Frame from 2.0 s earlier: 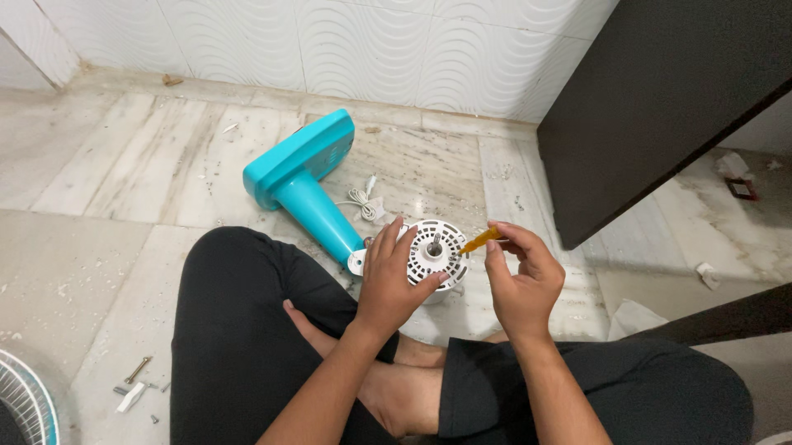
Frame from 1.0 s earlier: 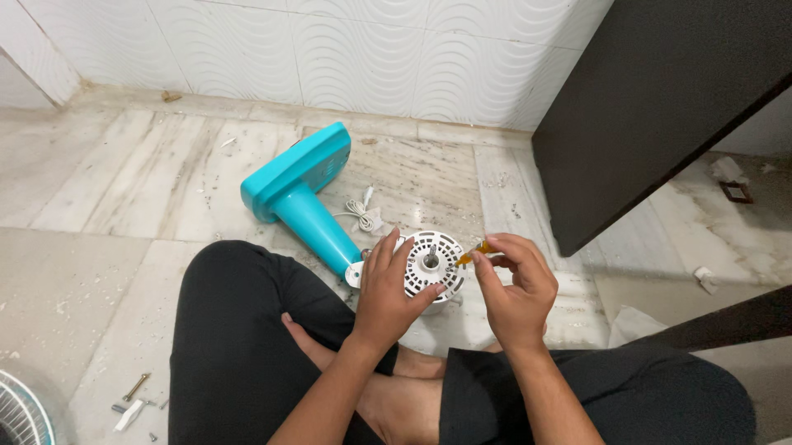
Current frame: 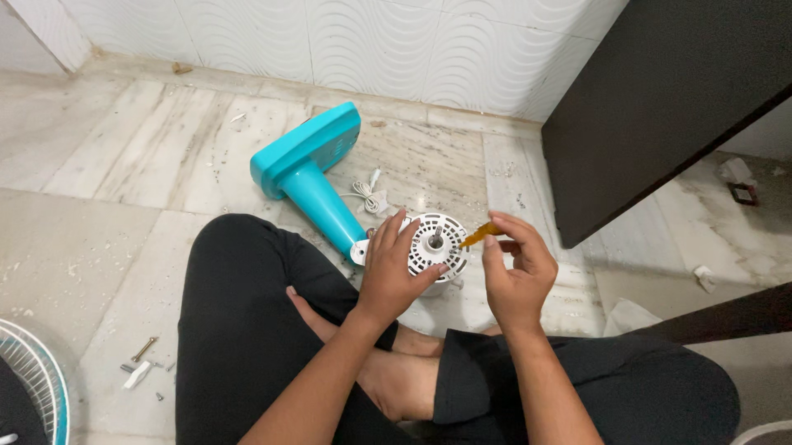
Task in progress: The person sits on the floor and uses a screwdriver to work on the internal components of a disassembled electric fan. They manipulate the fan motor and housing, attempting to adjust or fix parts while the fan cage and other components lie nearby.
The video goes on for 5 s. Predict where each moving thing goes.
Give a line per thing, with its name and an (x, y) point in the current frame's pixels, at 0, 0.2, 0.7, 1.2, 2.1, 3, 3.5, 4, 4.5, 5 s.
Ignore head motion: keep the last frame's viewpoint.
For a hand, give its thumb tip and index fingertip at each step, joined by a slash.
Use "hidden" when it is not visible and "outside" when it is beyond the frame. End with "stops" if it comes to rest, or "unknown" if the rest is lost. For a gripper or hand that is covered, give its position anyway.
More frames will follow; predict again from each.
yellow-handled screwdriver: (479, 235) (480, 237) (477, 239) (477, 234) (478, 239) (480, 236) (479, 239) (483, 238) (488, 239) (502, 240)
left hand: (445, 270)/(417, 222) (446, 271)/(418, 223) (448, 273)/(418, 224) (446, 272)/(416, 223) (445, 271)/(417, 223) (447, 272)/(416, 224) (446, 273)/(416, 224) (444, 275)/(416, 226) (446, 277)/(416, 229) (442, 272)/(430, 253)
right hand: (487, 239)/(492, 222) (483, 235)/(492, 224) (484, 235)/(492, 221) (491, 233)/(494, 218) (494, 235)/(495, 222) (491, 237)/(494, 220) (489, 238)/(488, 216) (495, 234)/(509, 216) (499, 238)/(518, 222) (527, 239)/(538, 220)

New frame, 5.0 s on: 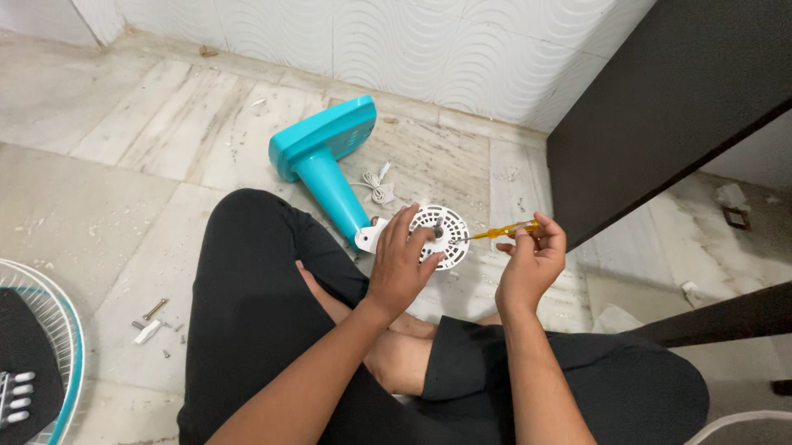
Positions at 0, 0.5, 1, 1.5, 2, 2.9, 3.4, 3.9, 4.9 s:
yellow-handled screwdriver: (500, 231) (500, 235) (497, 238) (498, 240) (496, 236) (498, 236) (510, 239) (503, 242) (556, 264)
white fan motor housing: (432, 240) (432, 239) (433, 235) (436, 235) (435, 232) (435, 234) (434, 236) (447, 232) (431, 241)
left hand: (441, 256)/(432, 237) (441, 256)/(453, 237) (450, 249)/(453, 239) (452, 244)/(452, 228) (451, 233)/(450, 222) (450, 240)/(449, 227) (458, 237)/(453, 225) (488, 230)/(485, 224) (493, 286)/(498, 278)
right hand: (523, 232)/(535, 215) (518, 234)/(529, 224) (510, 235)/(526, 228) (512, 238)/(527, 231) (512, 238)/(525, 230) (515, 236)/(529, 228) (530, 239)/(544, 232) (488, 243)/(485, 235) (536, 273)/(540, 267)

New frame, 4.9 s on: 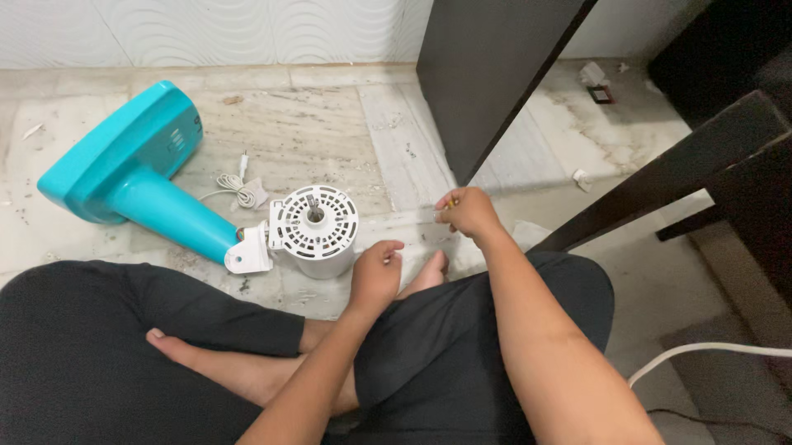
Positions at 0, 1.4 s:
yellow-handled screwdriver: (453, 203) (411, 188)
left hand: (397, 252)/(400, 241) (328, 244)/(295, 224)
right hand: (437, 219)/(439, 211) (422, 151)/(427, 163)

